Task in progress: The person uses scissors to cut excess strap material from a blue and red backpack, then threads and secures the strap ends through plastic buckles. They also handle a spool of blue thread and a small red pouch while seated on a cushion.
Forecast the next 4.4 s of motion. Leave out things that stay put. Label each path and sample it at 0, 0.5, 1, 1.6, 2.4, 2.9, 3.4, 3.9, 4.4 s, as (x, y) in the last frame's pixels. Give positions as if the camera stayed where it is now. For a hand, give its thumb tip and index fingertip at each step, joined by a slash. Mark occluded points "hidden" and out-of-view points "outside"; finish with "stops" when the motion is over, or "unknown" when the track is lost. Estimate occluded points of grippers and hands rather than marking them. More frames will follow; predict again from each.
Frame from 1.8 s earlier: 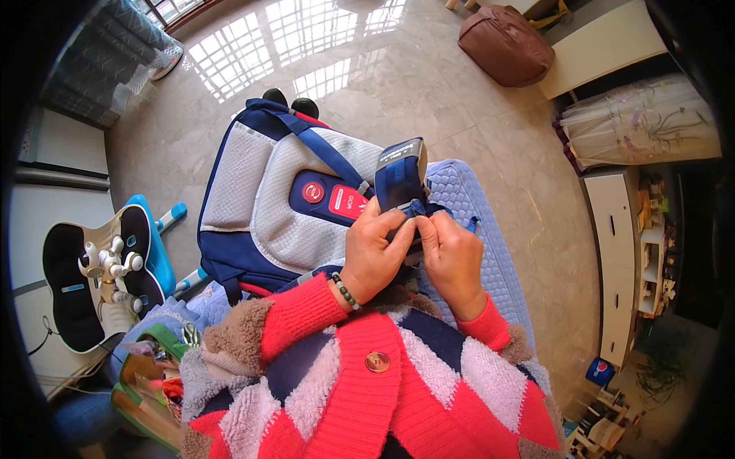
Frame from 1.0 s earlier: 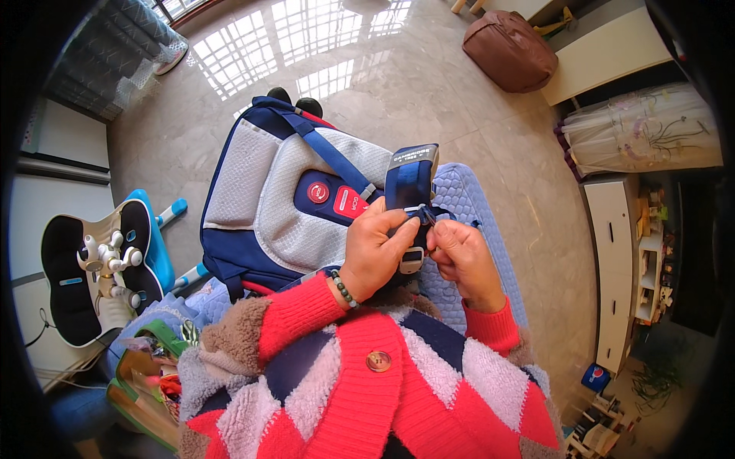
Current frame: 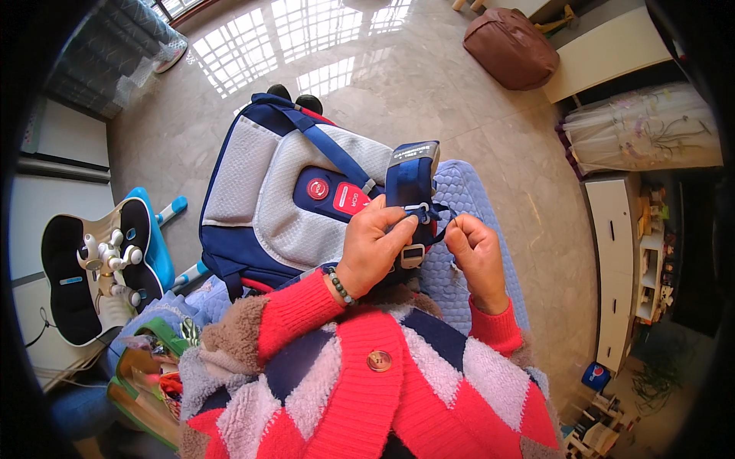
small blue-handled thread scissors: (452, 219) (447, 206) (413, 218) (389, 223) (431, 221) (402, 276) (529, 253) (492, 272) (483, 248)
short blue strap with clip: (439, 216) (409, 229) (347, 240) (348, 244) (305, 236) (381, 296) (469, 242) (471, 248) (473, 233)
left hand: (412, 224)/(404, 241) (396, 236)/(388, 260) (326, 239)/(322, 242) (351, 253)/(346, 242) (312, 236)/(321, 235) (362, 291)/(372, 272) (363, 273)/(366, 248) (320, 232)/(323, 213) (375, 241)/(371, 228)
right hand: (449, 228)/(450, 242) (429, 204)/(424, 214) (390, 220)/(401, 218) (368, 227)/(384, 231) (408, 221)/(407, 235) (379, 290)/(384, 301) (512, 247)/(506, 255) (481, 268)/(480, 269) (462, 241)/(460, 246)

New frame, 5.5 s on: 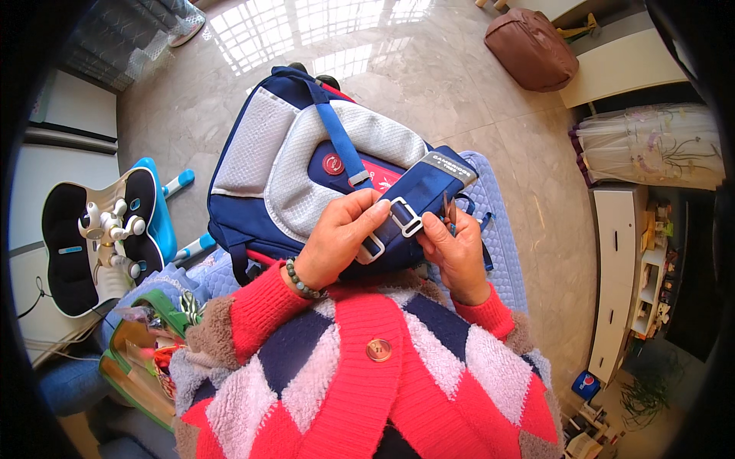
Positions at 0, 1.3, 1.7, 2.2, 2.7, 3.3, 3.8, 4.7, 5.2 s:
blue and red backpack: (327, 178) (318, 180) (313, 181) (311, 181) (306, 180) (302, 183) (306, 180) (315, 185) (333, 184)
small blue-handled thread scissors: (449, 216) (421, 217) (421, 223) (420, 241) (411, 249) (427, 254) (425, 260) (497, 181) (520, 175)
left hand: (388, 206)/(397, 216) (343, 259)/(331, 223) (346, 241)/(343, 225) (360, 224)/(366, 220) (357, 210)/(369, 220) (367, 213)/(372, 235) (370, 240)/(374, 239) (297, 216)/(285, 164) unknown
right hand: (426, 213)/(418, 224) (399, 221)/(398, 190) (401, 229)/(399, 201) (393, 237)/(398, 212) (388, 242)/(385, 214) (404, 243)/(399, 215) (400, 254)/(400, 224) (468, 172)/(475, 174) (504, 169)/(501, 177)

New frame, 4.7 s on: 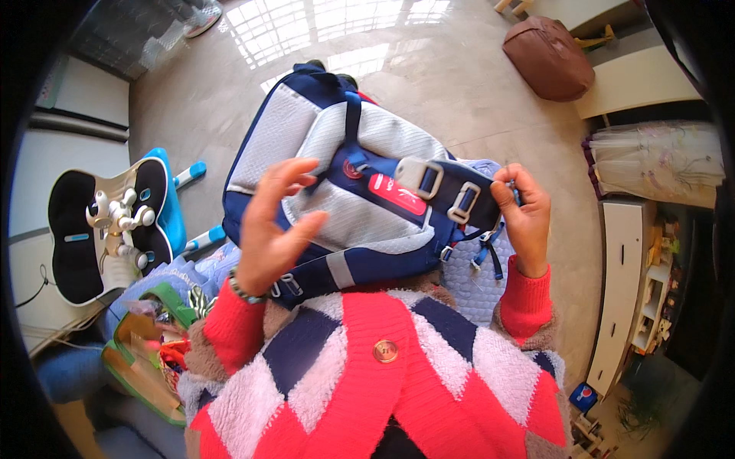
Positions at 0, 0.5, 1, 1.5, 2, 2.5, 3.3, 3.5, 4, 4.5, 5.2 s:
blue and red backpack: (339, 189) (357, 188) (346, 194) (351, 198) (351, 198) (353, 191) (365, 203) (372, 199) (365, 193) (356, 189) (368, 185)
small blue-handled thread scissors: (516, 194) (536, 189) (535, 190) (534, 184) (532, 173) (489, 242) (444, 256) (465, 242) (438, 234) (447, 253) (439, 254)
right hand: (488, 184)/(495, 186) (521, 181)/(519, 189) (521, 181)/(514, 188) (513, 168)/(522, 179) (508, 164)/(498, 182) (479, 241)/(470, 257) (427, 252)/(424, 262) (440, 239)/(438, 239) (419, 231)/(426, 213) (419, 247)/(428, 229) (415, 249)/(425, 228)

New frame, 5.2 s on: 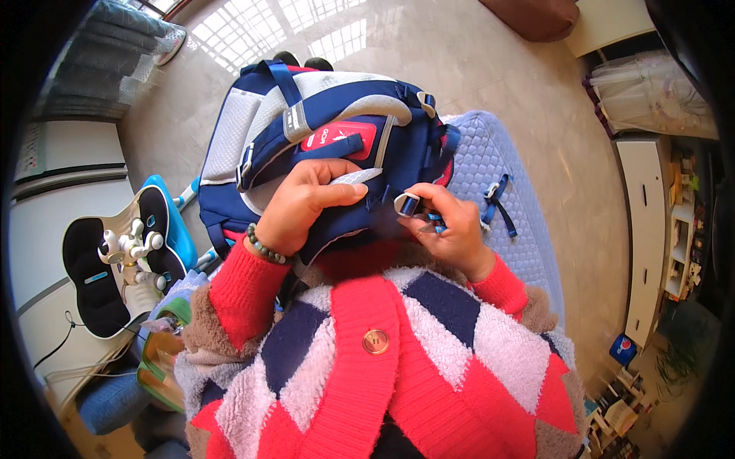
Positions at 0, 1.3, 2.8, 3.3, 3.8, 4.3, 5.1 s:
blue and red backpack: (327, 161) (180, 134) (146, 220) (152, 214) (148, 227) (138, 227) (154, 211)
small blue-handled thread scissors: (431, 219) (461, 150) (297, 62) (288, 182) (298, 67) outside outside
left hand: (360, 187)/(369, 184) (196, 238)/(199, 144) (238, 181)/(195, 132) (253, 182)/(214, 120) (241, 185)/(206, 121) (224, 178)/(191, 121) (228, 159)/(227, 80)
right hand: (404, 218)/(410, 194) (407, 121)/(391, 94) (246, 71)/(230, 54) (278, 120)/(222, 112) (243, 81)/(229, 70) (212, 23)/(235, 46) outside/(225, 22)

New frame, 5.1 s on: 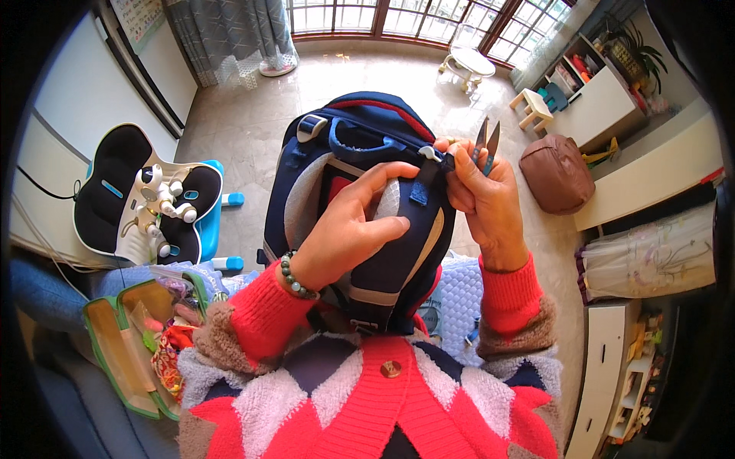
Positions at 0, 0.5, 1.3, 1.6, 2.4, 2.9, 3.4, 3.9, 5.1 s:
blue and red backpack: (359, 212) (359, 212) (358, 212) (359, 211) (342, 207) (340, 209) (338, 212) (342, 214) (360, 210)
small blue-handled thread scissors: (483, 149) (478, 167) (414, 284) (451, 273) (438, 213) (416, 200) (416, 197) (396, 200) (465, 234)
left hand: (409, 220)/(417, 177) (414, 212)/(420, 194) (383, 228)/(398, 195) (373, 217)/(390, 197) (390, 224)/(365, 185) (375, 204)/(365, 197) (369, 199)/(367, 199) (363, 202)/(364, 204) (374, 215)/(373, 218)
right hand: (459, 147)/(439, 149) (447, 169)/(440, 179) (414, 249)/(408, 224) (427, 243)/(418, 229) (423, 221)/(444, 210) (410, 209)/(427, 191) (410, 208)/(428, 185) (396, 213)/(419, 201) (448, 227)/(457, 229)

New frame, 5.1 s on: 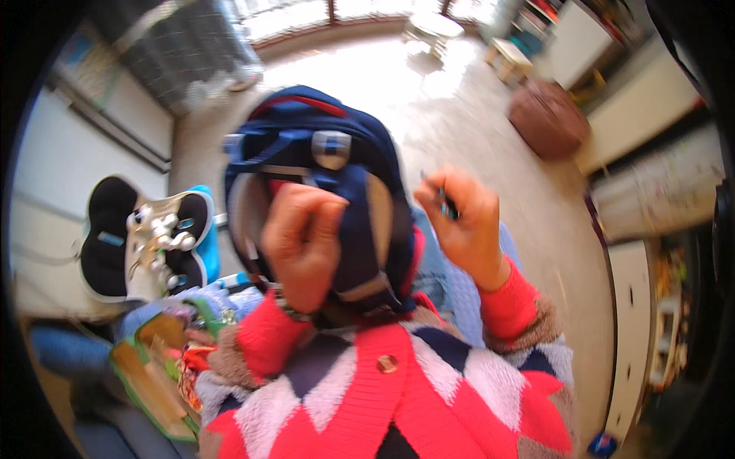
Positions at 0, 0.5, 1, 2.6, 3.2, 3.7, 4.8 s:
blue and red backpack: (319, 201) (360, 201) (324, 197) (317, 215) (312, 219) (322, 210) (292, 200)
small blue-handled thread scissors: (442, 200) (514, 286) (514, 283) (432, 274) (430, 275) (474, 205) (485, 230)
left hand: (335, 202)/(334, 205) (329, 209)/(332, 199) (357, 220)/(355, 213) (284, 243)/(275, 244) (263, 230)/(256, 237) (276, 197)/(268, 182) (193, 30)/outside
right hand: (422, 196)/(432, 196) (508, 285)/(510, 291) (515, 285)/(517, 288) (403, 278)/(416, 277) (403, 282)/(418, 279) (459, 214)/(449, 224) (475, 244)/(440, 228)

